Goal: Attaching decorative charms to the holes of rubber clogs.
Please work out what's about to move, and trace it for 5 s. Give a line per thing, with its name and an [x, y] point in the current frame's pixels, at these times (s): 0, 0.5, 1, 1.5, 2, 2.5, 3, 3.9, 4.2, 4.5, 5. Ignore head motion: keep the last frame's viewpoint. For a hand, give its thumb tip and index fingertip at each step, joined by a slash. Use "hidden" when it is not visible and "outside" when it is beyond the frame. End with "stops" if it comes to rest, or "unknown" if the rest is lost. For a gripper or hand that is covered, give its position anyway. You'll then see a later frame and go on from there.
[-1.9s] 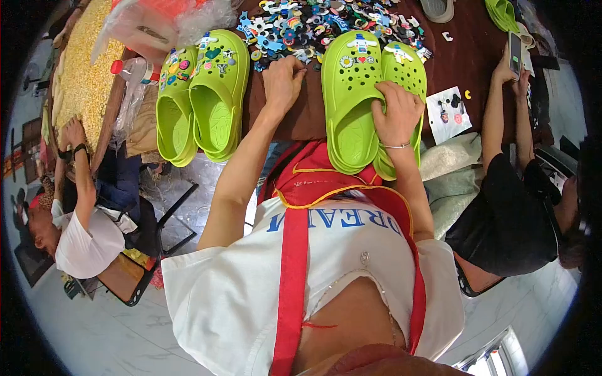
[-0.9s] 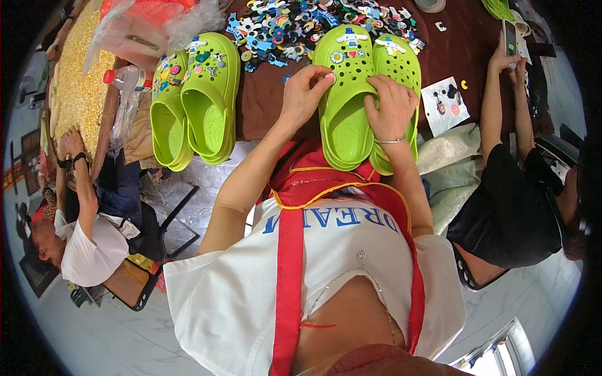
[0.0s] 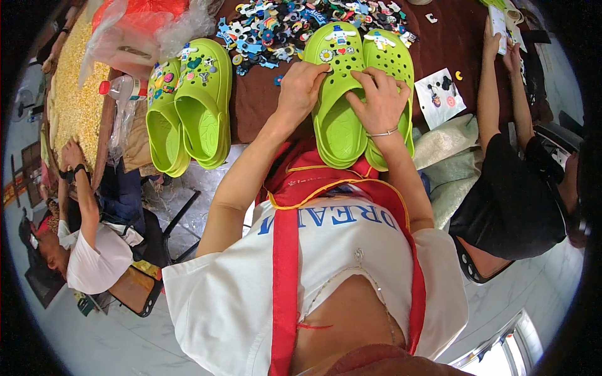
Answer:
small red and white charm: hidden hidden hidden hidden hidden hidden hidden hidden hidden [296, 36] [308, 50]
left hand: [324, 75]/[327, 68] [325, 79]/[331, 70] [320, 87]/[333, 71] [321, 87]/[335, 73] [319, 86]/[335, 76] [295, 97]/[300, 89] [280, 92]/[280, 78] [293, 57]/[292, 51] [307, 37]/[304, 29] [293, 28]/[296, 30] [303, 46]/[302, 47]

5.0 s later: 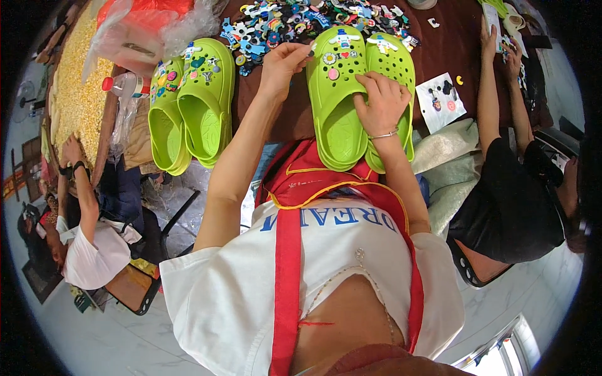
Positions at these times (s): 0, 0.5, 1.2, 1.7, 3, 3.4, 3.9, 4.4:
small red and white charm: [311, 52] [352, 66] [353, 72] hidden [351, 70] [352, 70] [348, 70] [353, 71]
left hand: [307, 48]/[306, 49] [349, 70]/[344, 63] [344, 74]/[349, 68] [336, 84]/[350, 73] [333, 69]/[334, 63] [346, 73]/[350, 66] [323, 57]/[329, 52] [346, 73]/[347, 68]

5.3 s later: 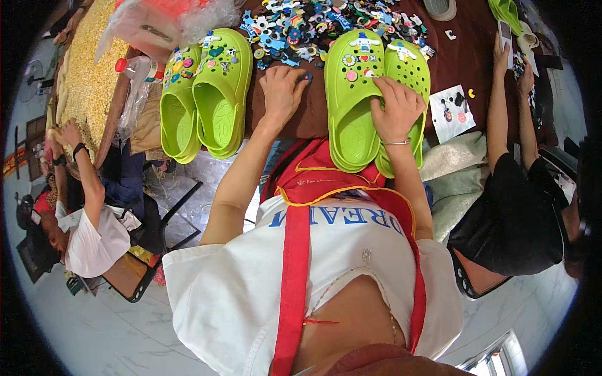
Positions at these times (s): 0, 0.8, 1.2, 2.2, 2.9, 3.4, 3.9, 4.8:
lime green rubber clog with charms: [355, 99] [355, 95] [353, 98] [333, 102] stops
round blue charm: [308, 77] [314, 48] [316, 58] [313, 64] [338, 70] [333, 72] [334, 71] [313, 66]
left hand: [306, 82]/[303, 72] [308, 48]/[314, 49] [313, 59]/[315, 55] [316, 70]/[319, 65] [337, 74]/[342, 72] [331, 74]/[336, 66] [333, 76]/[337, 67] [314, 72]/[311, 58]
right hand: [380, 97]/[377, 79] [379, 94]/[378, 76] [375, 102]/[375, 86] [357, 101]/[356, 89] [362, 104]/[360, 88] [356, 107]/[358, 90] stops

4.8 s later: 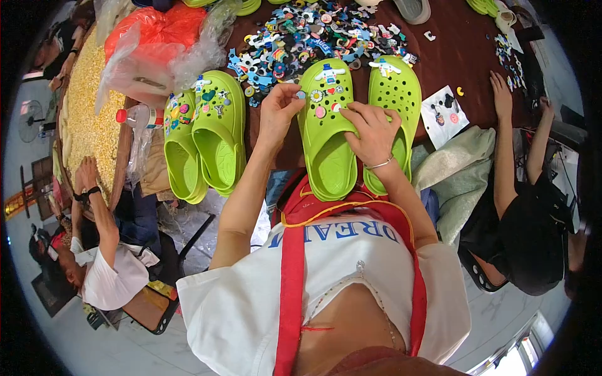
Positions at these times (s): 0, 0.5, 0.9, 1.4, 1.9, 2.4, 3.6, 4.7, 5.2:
left hand: [303, 101]/[298, 87] [300, 99]/[295, 87] [281, 99]/[269, 85] [278, 97]/[276, 86] [292, 90]/[288, 80] [283, 78]/[280, 77] [274, 92]/[274, 85] [275, 96]/[275, 90] [275, 96]/[269, 83]

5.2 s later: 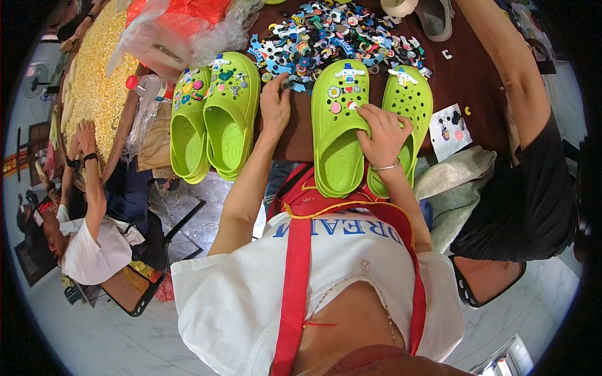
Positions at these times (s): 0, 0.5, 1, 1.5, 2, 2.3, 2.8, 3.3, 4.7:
small dark multicolored charm: hidden hidden hidden hidden hidden hidden [314, 49] [327, 62] [354, 97]
left hand: [290, 89]/[286, 75] [289, 93]/[292, 88] [302, 100]/[299, 94] [300, 94]/[296, 90] [302, 80]/[298, 72] [324, 57]/[321, 49] [311, 53]/[310, 45] [321, 66]/[320, 56] [353, 92]/[353, 91]

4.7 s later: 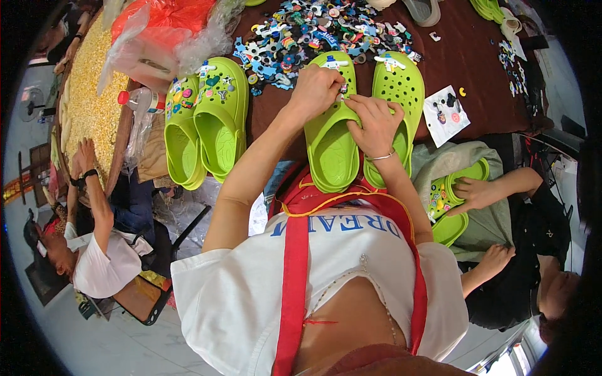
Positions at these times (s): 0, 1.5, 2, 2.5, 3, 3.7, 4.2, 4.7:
lime green rubber clog with charms: hidden hidden [331, 118] [331, 120] [344, 98] stops
small dark multicolored charm: [342, 88] [323, 72] [320, 67] [306, 82] [323, 85] [317, 85] [330, 97] [343, 61]
left hand: [341, 84]/[341, 83] [320, 73]/[321, 63] [318, 73]/[321, 63] [310, 85]/[306, 79] [325, 92]/[324, 85] [312, 93]/[314, 84] [329, 98]/[329, 91] [330, 100]/[327, 86]

